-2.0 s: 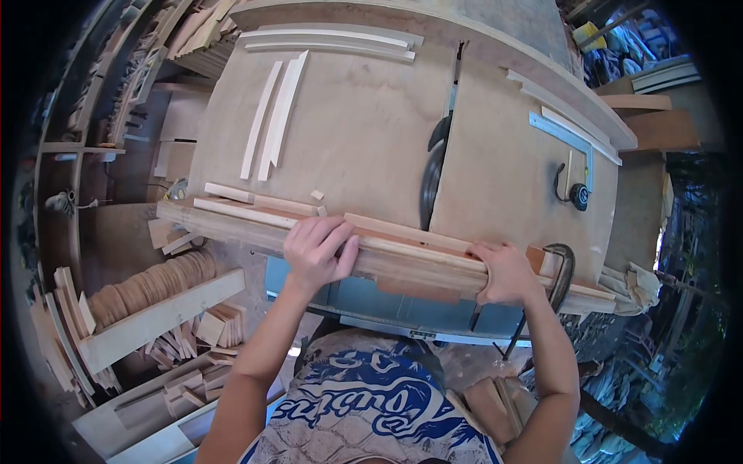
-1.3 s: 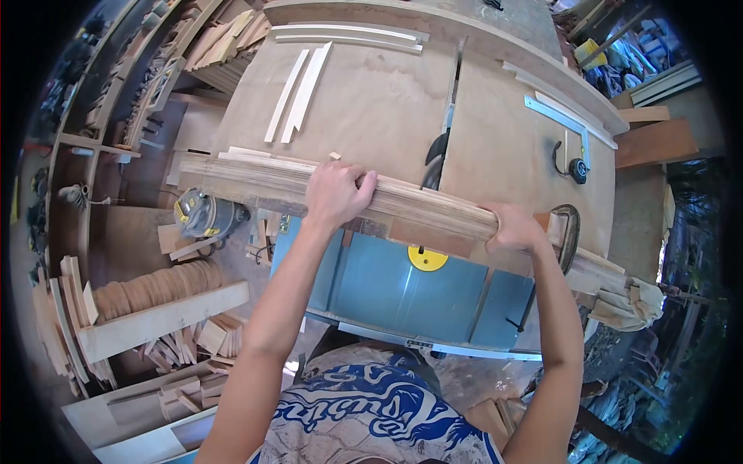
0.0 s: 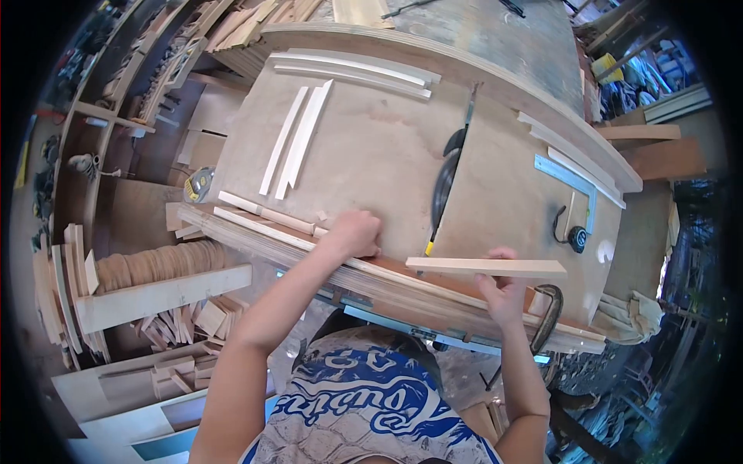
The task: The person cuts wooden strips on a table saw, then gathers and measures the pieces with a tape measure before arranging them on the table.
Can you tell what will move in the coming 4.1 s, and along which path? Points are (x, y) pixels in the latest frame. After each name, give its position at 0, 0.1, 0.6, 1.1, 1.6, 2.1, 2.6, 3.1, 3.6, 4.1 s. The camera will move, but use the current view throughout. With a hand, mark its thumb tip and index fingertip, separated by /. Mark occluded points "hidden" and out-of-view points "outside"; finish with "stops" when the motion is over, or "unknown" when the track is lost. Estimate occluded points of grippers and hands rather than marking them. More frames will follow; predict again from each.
plywood crosscut sled: (416, 180) (416, 180) (416, 180) (416, 180) (416, 180) (418, 182) (414, 179) (411, 175) (408, 177) (389, 213)
pale wooden strip: (486, 268) (480, 265) (445, 266) (452, 277) (467, 282) (464, 278) (457, 278) (454, 279) (456, 289) (425, 341)
short wooden offcut: (287, 220) (287, 220) (296, 210) (284, 205) stops
left hand: (377, 247)/(370, 240) (375, 246)/(370, 240) (327, 216)/(321, 211) (408, 257)/(395, 262) (416, 258)/(403, 264) (378, 263)/(377, 249) (371, 262)/(371, 252) (369, 257)/(370, 250) (364, 269)/(357, 268) (328, 290)/(312, 285)
right hand: (478, 273)/(484, 253) (480, 274)/(484, 253) (485, 272)/(482, 257) (507, 285)/(500, 283) (473, 342)/(476, 284) (478, 326)/(473, 280) (469, 327)/(465, 283) (467, 325)/(463, 285) (465, 337)/(461, 294) (437, 353)/(446, 339)

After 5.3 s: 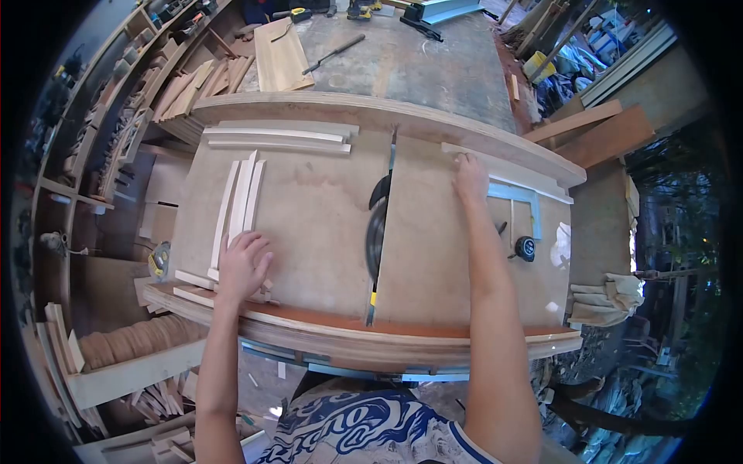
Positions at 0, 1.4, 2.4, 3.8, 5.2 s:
plywood crosscut sled: (358, 230) (358, 230) (358, 230) (352, 233) (334, 293)
pale wooden strip: (252, 210) (243, 223) stops
pale wooden strip: (493, 166) (550, 254) (380, 321) (381, 323) (387, 373)
left hand: (269, 253)/(266, 241) (272, 270)/(277, 261) (293, 302)/(294, 299) (297, 323)/(290, 313) (313, 377)/(312, 365)
right hand: (459, 172)/(459, 156) (669, 260)/(674, 239) (471, 319)/(470, 317) (430, 364)/(413, 324) (398, 406)/(407, 382)

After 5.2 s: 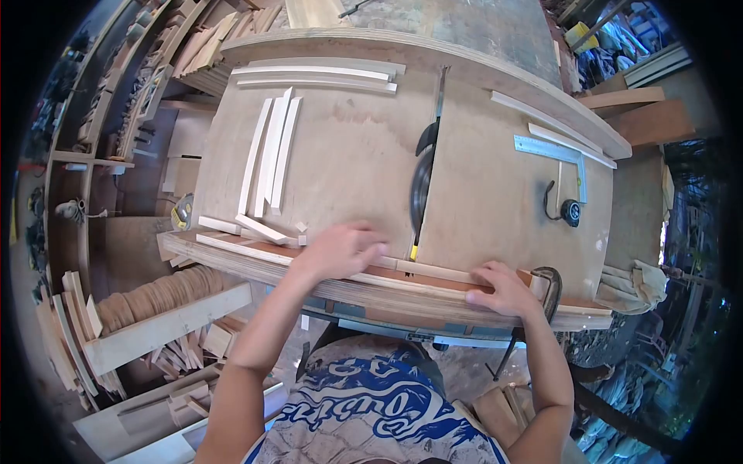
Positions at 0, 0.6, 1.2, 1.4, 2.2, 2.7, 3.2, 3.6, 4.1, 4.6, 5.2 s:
plywood crosscut sled: (397, 176) (397, 176) (397, 176) (397, 176) (397, 176) (403, 176) (393, 171) (389, 165) (383, 167) (385, 206) (385, 206)
pale wooden strip: (447, 274) (456, 255) (443, 262) (444, 271) (458, 273) (455, 269) (449, 272) (445, 277) (442, 304) (422, 348) (261, 223)
short wooden offcut: (362, 258) (265, 223) (258, 216) stops
left hand: (382, 245)/(379, 239) (278, 232)/(278, 222) (378, 255)/(379, 253) (388, 257)/(383, 256) (409, 262)/(408, 256) (357, 274)/(356, 263) (353, 269)/(351, 264) (352, 269)/(350, 265) (340, 295)/(332, 296) (362, 323)/(371, 318) (289, 292)/(286, 288)
right hand: (469, 295)/(475, 271) (475, 276)/(474, 257) (492, 271)/(483, 254) (494, 277)/(485, 271) (460, 324)/(458, 271) (471, 315)/(463, 275) (466, 316)/(458, 277) (462, 320)/(458, 282) (451, 344)/(449, 300) (438, 364)/(457, 344) (297, 278)/(296, 234)

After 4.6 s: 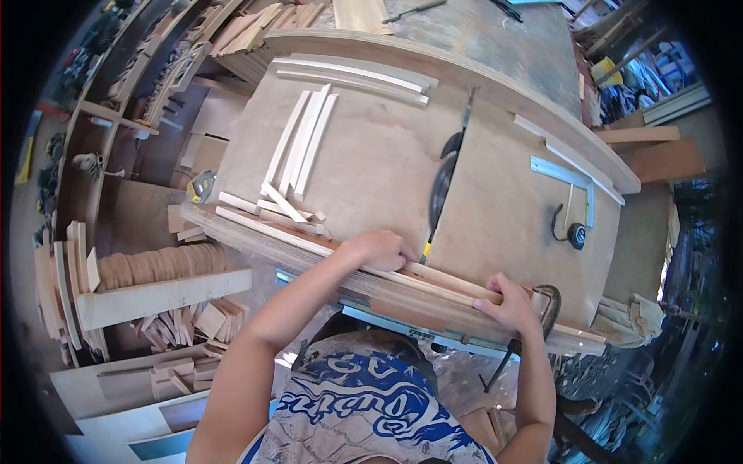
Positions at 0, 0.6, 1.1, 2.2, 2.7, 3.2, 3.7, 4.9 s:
pale wooden strip: (315, 144) (315, 144) (324, 119) (307, 132) stops
pale wooden strip: (461, 285) (342, 133) (336, 119) (322, 130) stops
pale wooden strip: (562, 146) (562, 146) (569, 142) (599, 251) (476, 251) (476, 256) (461, 257) (439, 263)
left hand: (404, 259)/(411, 259) (336, 222)/(332, 219) (328, 151)/(334, 139) (368, 181)/(372, 174) (378, 237)/(381, 230) (360, 232)/(364, 228) (358, 235)/(362, 228) (365, 249)/(361, 239)
right hand: (476, 302)/(491, 288) (367, 181)/(372, 145) (550, 143)/(554, 128) (686, 247)/(710, 247) (570, 255)/(568, 261) (569, 247)/(554, 268) (547, 276)/(549, 276) (477, 321)/(473, 277)

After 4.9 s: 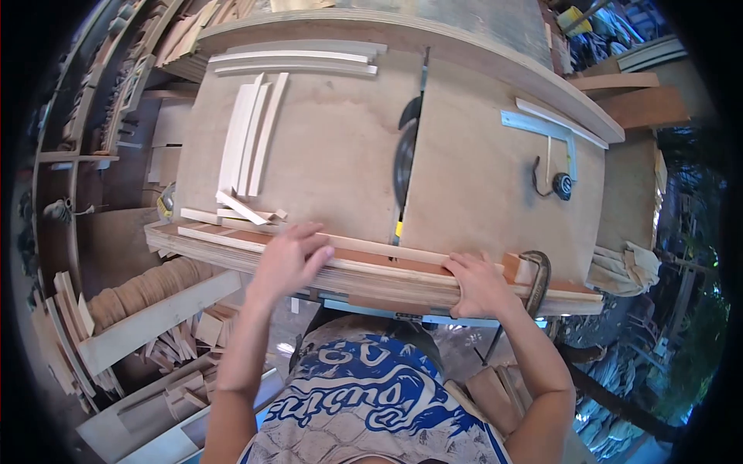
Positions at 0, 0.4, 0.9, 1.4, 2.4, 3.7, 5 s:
plywood crosscut sled: (381, 165) (379, 158) (372, 151) (366, 159) (368, 203) (368, 203) (358, 203)
pale wooden strip: (409, 254) (405, 248) (403, 251) (401, 274) (404, 330) (417, 328) (404, 325)
left hand: (327, 255)/(323, 243) (318, 252)/(314, 246) (318, 249)/(312, 247) (306, 270)/(297, 266) (311, 318)/(313, 292) (357, 319)/(367, 314) (306, 328)/(304, 324)
right hand: (458, 308)/(448, 262) (456, 302)/(444, 259) (449, 301)/(441, 263) (440, 321)/(434, 278) (391, 332)/(396, 311) (411, 366)/(436, 324) (416, 363)/(413, 328)

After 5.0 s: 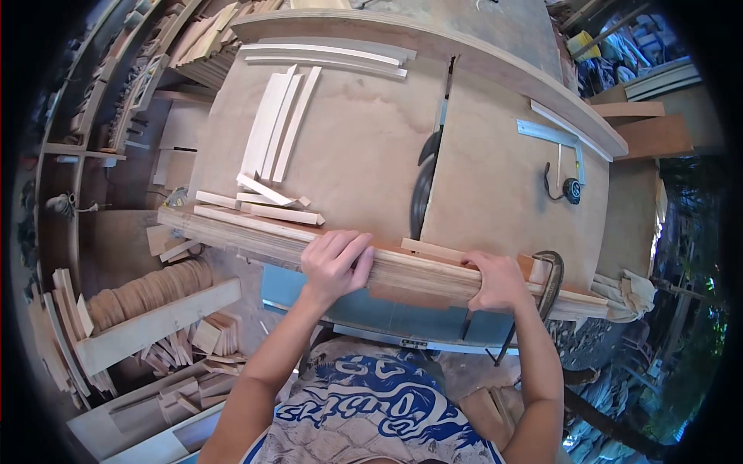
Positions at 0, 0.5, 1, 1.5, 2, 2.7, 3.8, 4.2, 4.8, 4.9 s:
plywood crosscut sled: (397, 159) (395, 144) (400, 139) (400, 130) (379, 200) (388, 188) stops
pale wooden strip: (295, 123) (295, 123) (295, 123) (295, 123) (295, 123) (295, 123) (297, 167) hidden hidden hidden
pale wooden strip: (459, 256) (455, 259) hidden hidden hidden (450, 318) hidden hidden hidden hidden
bunch of pale wooden strips: (276, 124) (276, 124) (276, 124) (276, 124) (276, 124) (276, 124) (267, 167) (263, 164) (264, 119) (271, 109)
left hand: (366, 242)/(365, 235) (325, 276)/(326, 275) (293, 308)/(311, 299) (287, 330)/(308, 328) (241, 383)/(241, 380) (383, 291)/(381, 283) (230, 162)/(229, 163) (233, 165)/(235, 158) (225, 131)/(241, 104) (228, 125)/(249, 94)
right hand: (476, 298)/(467, 260) (467, 300)/(463, 262) (462, 314)/(470, 261) (456, 302)/(469, 269) (432, 387)/(435, 360) (482, 328)/(490, 324) (277, 185)/(292, 167) (253, 183)/(275, 168) (245, 152)/(274, 116) (255, 150)/(286, 105)

